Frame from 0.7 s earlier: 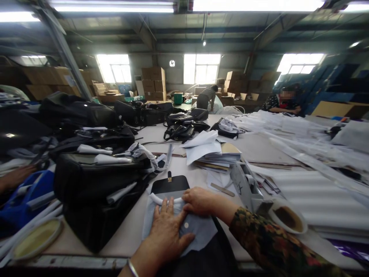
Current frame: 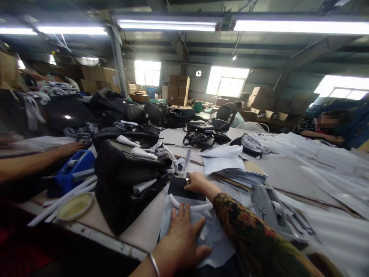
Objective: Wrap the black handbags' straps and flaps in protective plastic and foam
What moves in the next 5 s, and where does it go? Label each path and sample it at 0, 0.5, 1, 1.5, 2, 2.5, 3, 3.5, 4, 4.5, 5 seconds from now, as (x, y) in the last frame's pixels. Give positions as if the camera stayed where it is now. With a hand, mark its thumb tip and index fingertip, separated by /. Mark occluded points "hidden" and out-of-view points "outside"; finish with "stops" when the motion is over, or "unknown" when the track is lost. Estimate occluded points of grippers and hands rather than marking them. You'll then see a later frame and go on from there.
black handbag with gold-buckle flap: (190, 239) (191, 254) (195, 262) (204, 261) outside outside outside outside outside outside outside
white foam stick: (189, 207) (168, 200) (168, 196) (173, 193) (171, 197) (166, 200) (165, 203) (166, 201) (168, 201) (172, 198) (177, 197)
white tissue sheet: (195, 233) (195, 233) (195, 233) (195, 233) (195, 233) (195, 233) (195, 233) (195, 233) (195, 233) (207, 253) (215, 254)
left hand: (212, 252)/(205, 217) (210, 256)/(204, 219) (187, 221)/(193, 212) (178, 224)/(184, 218) (178, 228)/(179, 213) (175, 233)/(175, 213) (174, 229)/(172, 216) (174, 230)/(172, 214) (174, 229)/(173, 215) (200, 243)/(208, 227) (210, 231)/(209, 235)
right hand: (185, 187)/(189, 180) (197, 210)/(200, 213) (203, 232)/(200, 234) (204, 245)/(201, 238) (205, 237)/(197, 237) (201, 242)/(187, 227) (199, 237)/(191, 234) (203, 232)/(196, 230) (205, 237)/(197, 233) (207, 239)/(205, 238) (228, 236)/(226, 221)

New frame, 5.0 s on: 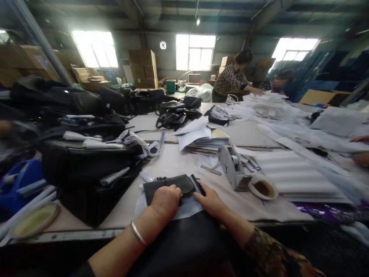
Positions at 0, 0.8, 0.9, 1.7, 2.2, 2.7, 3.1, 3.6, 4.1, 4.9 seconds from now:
black handbag with gold-buckle flap: (182, 225) (181, 224) (181, 224) (180, 230) (181, 232) (183, 230) (185, 229) (181, 227) (171, 229) (168, 232)
white foam stick: (145, 177) (146, 177) (146, 177) (147, 176) (149, 177) (151, 177) (152, 176) (149, 176) (138, 180) (132, 182)
white tissue sheet: (186, 209) (182, 204) (182, 204) (183, 215) (182, 208) (185, 208) (189, 210) (183, 213) (159, 220) (158, 219)
left hand: (179, 194)/(179, 197) (174, 192)/(177, 192) (174, 193)/(178, 193) (171, 205)/(181, 200) (176, 192)/(176, 191) (182, 195)/(185, 194) (188, 201)/(190, 199) (182, 209)/(191, 207) outside/(175, 252) (120, 195)/(128, 198)
right hand: (195, 193)/(194, 182) (194, 174)/(188, 182) (192, 174)/(188, 182) (196, 205)/(199, 185) (199, 206)/(200, 197) (199, 205)/(200, 198) (199, 203)/(200, 197) (196, 205)/(183, 190) (193, 214)/(173, 204) (189, 185)/(189, 182)

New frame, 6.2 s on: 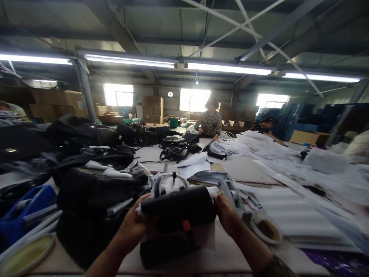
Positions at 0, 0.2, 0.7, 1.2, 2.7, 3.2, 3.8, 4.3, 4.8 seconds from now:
black handbag with gold-buckle flap: (179, 223) (180, 227) (175, 231) (171, 230) (178, 216) (171, 211) (176, 207) (177, 215) (173, 218)
white foam stick: (212, 192) (212, 192) (208, 202) (203, 207) (198, 190) (197, 186) (200, 178) hidden hidden
white tissue sheet: (182, 242) (178, 257) (173, 257) (165, 250) (175, 232) (169, 226) (177, 203) (180, 208) (174, 211)
left hand: (160, 215)/(155, 198) (155, 206)/(150, 190) (157, 199)/(154, 191) (158, 196)/(151, 184) (185, 218)/(189, 185) (182, 211)/(188, 179) (177, 216)/(185, 196) (173, 223)/(188, 204) (163, 227)/(175, 207)
right hand: (216, 196)/(202, 195) (208, 187)/(197, 195) (203, 200)/(201, 191) (198, 207)/(200, 196) (199, 200)/(196, 204) (192, 207)/(192, 189) (193, 189)/(194, 191) (198, 192)/(192, 196) (189, 198)/(189, 198)

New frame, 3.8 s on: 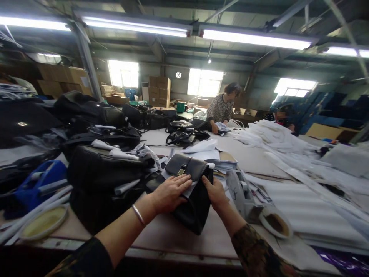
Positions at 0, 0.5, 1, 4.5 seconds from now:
black handbag with gold-buckle flap: (183, 192) (184, 200) (180, 203) hidden
white tissue sheet: (184, 189) (187, 193) (182, 196) hidden
left hand: (184, 201)/(193, 182) (179, 206)/(196, 190) (169, 211)/(183, 192) unknown
right hand: (202, 176)/(202, 177) (208, 180)/(200, 182) (198, 184)/(197, 184) unknown

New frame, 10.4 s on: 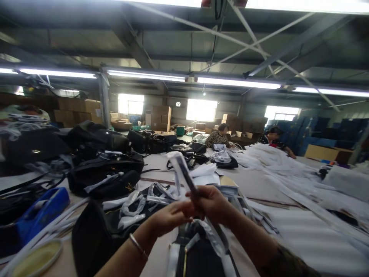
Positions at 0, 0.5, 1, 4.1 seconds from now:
black bag with gold zipper and wrapped straps: (202, 252) (196, 246) (192, 250) (196, 271)
right hand: (190, 197)/(189, 199) (191, 209)/(186, 190) (183, 216)/(183, 222) (169, 226)/(162, 232)

